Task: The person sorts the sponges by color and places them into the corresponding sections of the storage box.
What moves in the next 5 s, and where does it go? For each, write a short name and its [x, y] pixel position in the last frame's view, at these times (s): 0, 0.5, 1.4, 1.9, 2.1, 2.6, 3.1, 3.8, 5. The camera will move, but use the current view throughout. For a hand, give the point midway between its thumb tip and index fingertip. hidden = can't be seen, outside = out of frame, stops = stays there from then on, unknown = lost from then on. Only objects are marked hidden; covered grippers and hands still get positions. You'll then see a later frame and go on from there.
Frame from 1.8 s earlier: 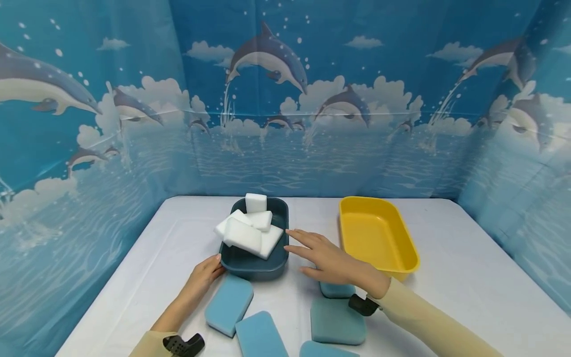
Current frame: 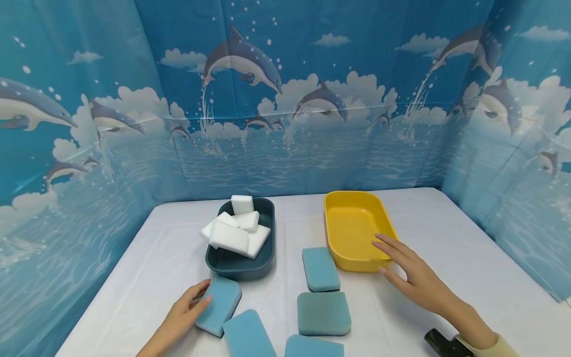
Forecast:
light blue sponge: [218, 305] [218, 305] [218, 305] [218, 304] [215, 304] [217, 303] [215, 305] [226, 285] [286, 257]
left hand: [220, 287] [226, 302] [229, 313] [227, 309] [224, 308] [222, 307] [219, 311] [229, 292] [288, 263]
right hand: [384, 256] [405, 238] [401, 236] [397, 241] stops

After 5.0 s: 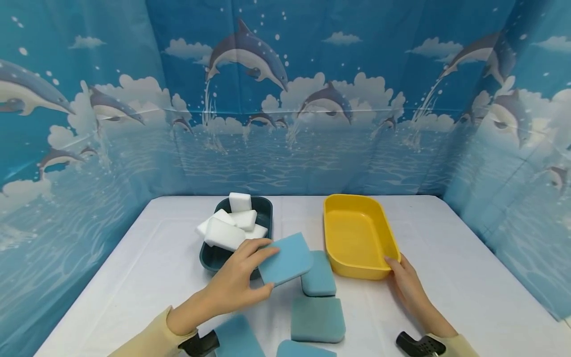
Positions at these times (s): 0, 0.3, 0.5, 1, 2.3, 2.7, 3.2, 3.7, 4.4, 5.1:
light blue sponge: [284, 260] [296, 253] [304, 249] [330, 249] [358, 225] [358, 225] [353, 232] stops
left hand: [286, 266] [298, 258] [307, 255] [332, 252] [362, 226] [366, 224] [358, 235] [355, 233] stops

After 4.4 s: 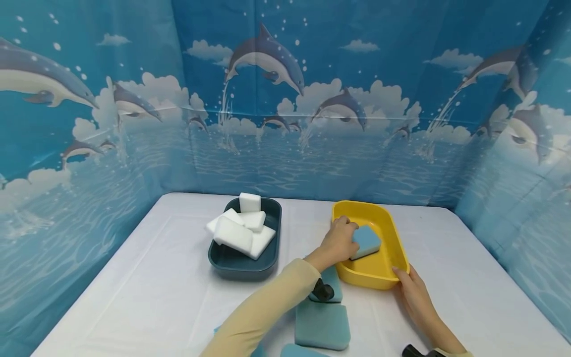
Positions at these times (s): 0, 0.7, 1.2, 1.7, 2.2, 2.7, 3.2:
left hand: [365, 234] [364, 236] [361, 235] [354, 237] [343, 239] [336, 247] [328, 255]

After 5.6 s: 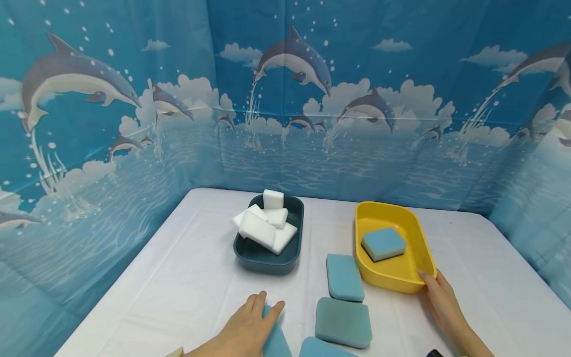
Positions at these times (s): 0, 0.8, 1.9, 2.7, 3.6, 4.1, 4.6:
light blue sponge: [274, 339] [272, 339] [281, 327] [283, 317] [313, 304] [337, 294] [355, 285]
left hand: [291, 332] [287, 335] [297, 326] [296, 316] [325, 304] [349, 292] [367, 286]

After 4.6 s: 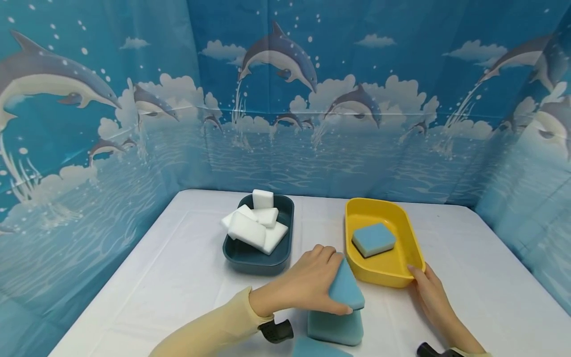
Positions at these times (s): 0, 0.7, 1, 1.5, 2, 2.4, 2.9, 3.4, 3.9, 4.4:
light blue sponge: [343, 284] [358, 271] [361, 267] [370, 258] [378, 253] [390, 250] [389, 249] [390, 249] [387, 250] [376, 238]
left hand: [356, 283] [371, 268] [374, 265] [381, 257] [391, 251] [402, 247] [403, 245] [404, 245] [401, 249] [390, 239]

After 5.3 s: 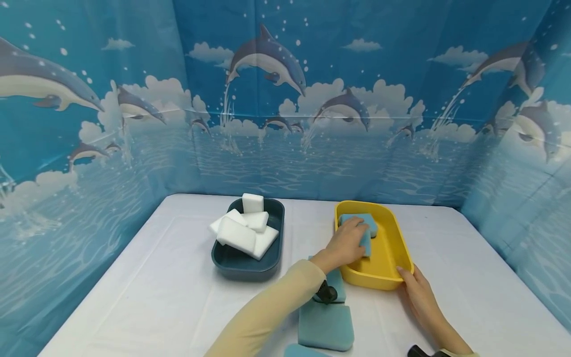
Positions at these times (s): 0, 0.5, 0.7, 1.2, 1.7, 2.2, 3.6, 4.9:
left hand: [375, 234] [368, 229] [368, 230] [362, 233] [360, 241] [359, 257] [347, 318] outside

